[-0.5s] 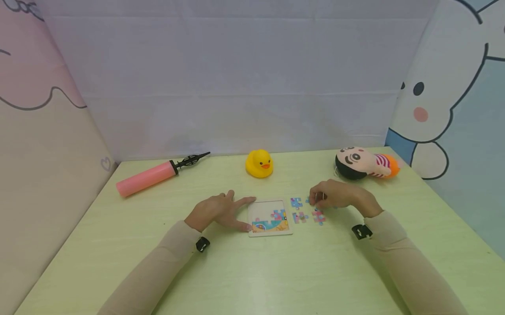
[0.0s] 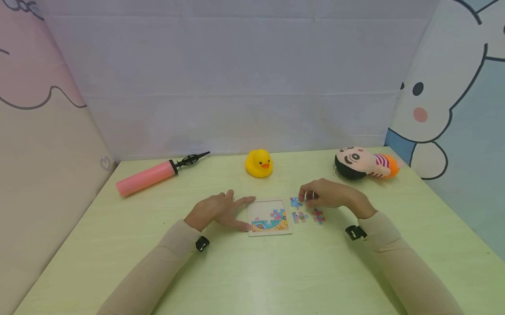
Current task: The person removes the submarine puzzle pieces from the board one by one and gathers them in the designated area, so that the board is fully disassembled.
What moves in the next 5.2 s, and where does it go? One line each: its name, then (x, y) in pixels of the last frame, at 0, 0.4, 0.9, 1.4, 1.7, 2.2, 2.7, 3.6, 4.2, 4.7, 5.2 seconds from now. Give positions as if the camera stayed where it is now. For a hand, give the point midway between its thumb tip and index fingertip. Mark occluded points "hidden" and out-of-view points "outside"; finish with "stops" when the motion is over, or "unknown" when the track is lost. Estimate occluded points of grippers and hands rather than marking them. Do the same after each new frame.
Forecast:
pink and blue edge puzzle piece: (279, 214) (279, 214) (279, 214) (279, 214) (279, 214) (277, 215) (277, 214) (280, 213) (289, 213) (309, 209) (323, 210)
right hand: (304, 204) (294, 207) (283, 210) (277, 218) (277, 220) (277, 220) (277, 219) (278, 211) (290, 210) (309, 206) (324, 206)

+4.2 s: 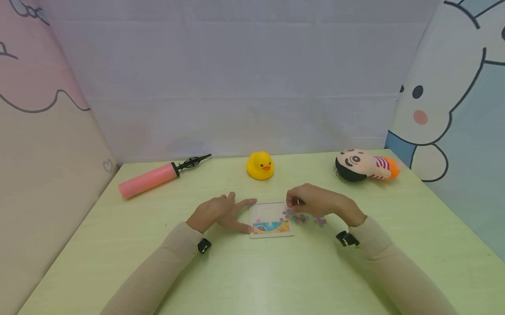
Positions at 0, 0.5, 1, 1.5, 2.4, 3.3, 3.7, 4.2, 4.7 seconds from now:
pink and blue edge puzzle piece: (290, 214) (310, 211) (324, 211) (335, 215) (338, 219) stops
right hand: (291, 211) (309, 208) (325, 208) (334, 213) (334, 215) (313, 207) (291, 206) (268, 215) (261, 225)

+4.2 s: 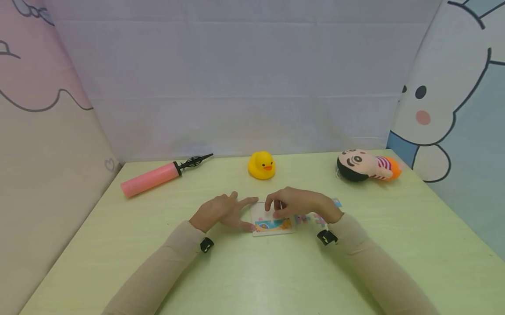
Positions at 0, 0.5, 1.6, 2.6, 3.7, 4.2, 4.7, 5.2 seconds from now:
orange and blue corner puzzle piece: (261, 226) (261, 226) (261, 226) (265, 223) (298, 229) (305, 235) (306, 238) (306, 239)
right hand: (270, 215) (262, 224) (261, 224) (265, 216) (297, 223) (301, 229) (302, 231) (295, 229)

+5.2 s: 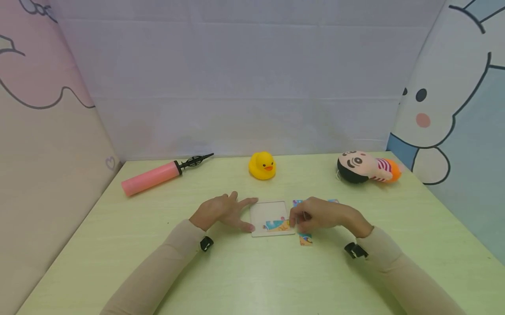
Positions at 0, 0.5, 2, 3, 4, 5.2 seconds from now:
blue edge puzzle piece: (273, 225) (273, 225) (272, 225) (286, 225) (320, 233) (325, 238)
right hand: (295, 229) (280, 224) (269, 226) (287, 222) (320, 230) (323, 232)

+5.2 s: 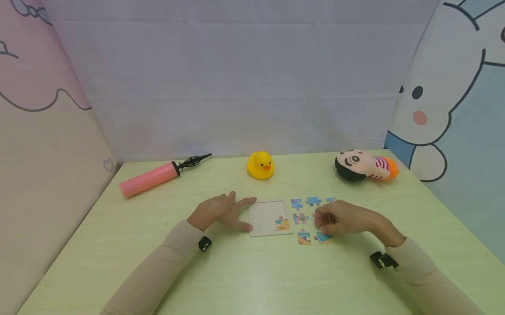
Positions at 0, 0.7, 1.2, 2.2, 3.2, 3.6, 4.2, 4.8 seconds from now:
yellow-orange corner puzzle piece: (282, 224) (282, 224) (282, 224) (282, 224) (300, 222) (314, 219) (333, 227) (342, 234)
right hand: (321, 231) (298, 223) (282, 224) (281, 221) (299, 216) (312, 213) (331, 221) (337, 228)

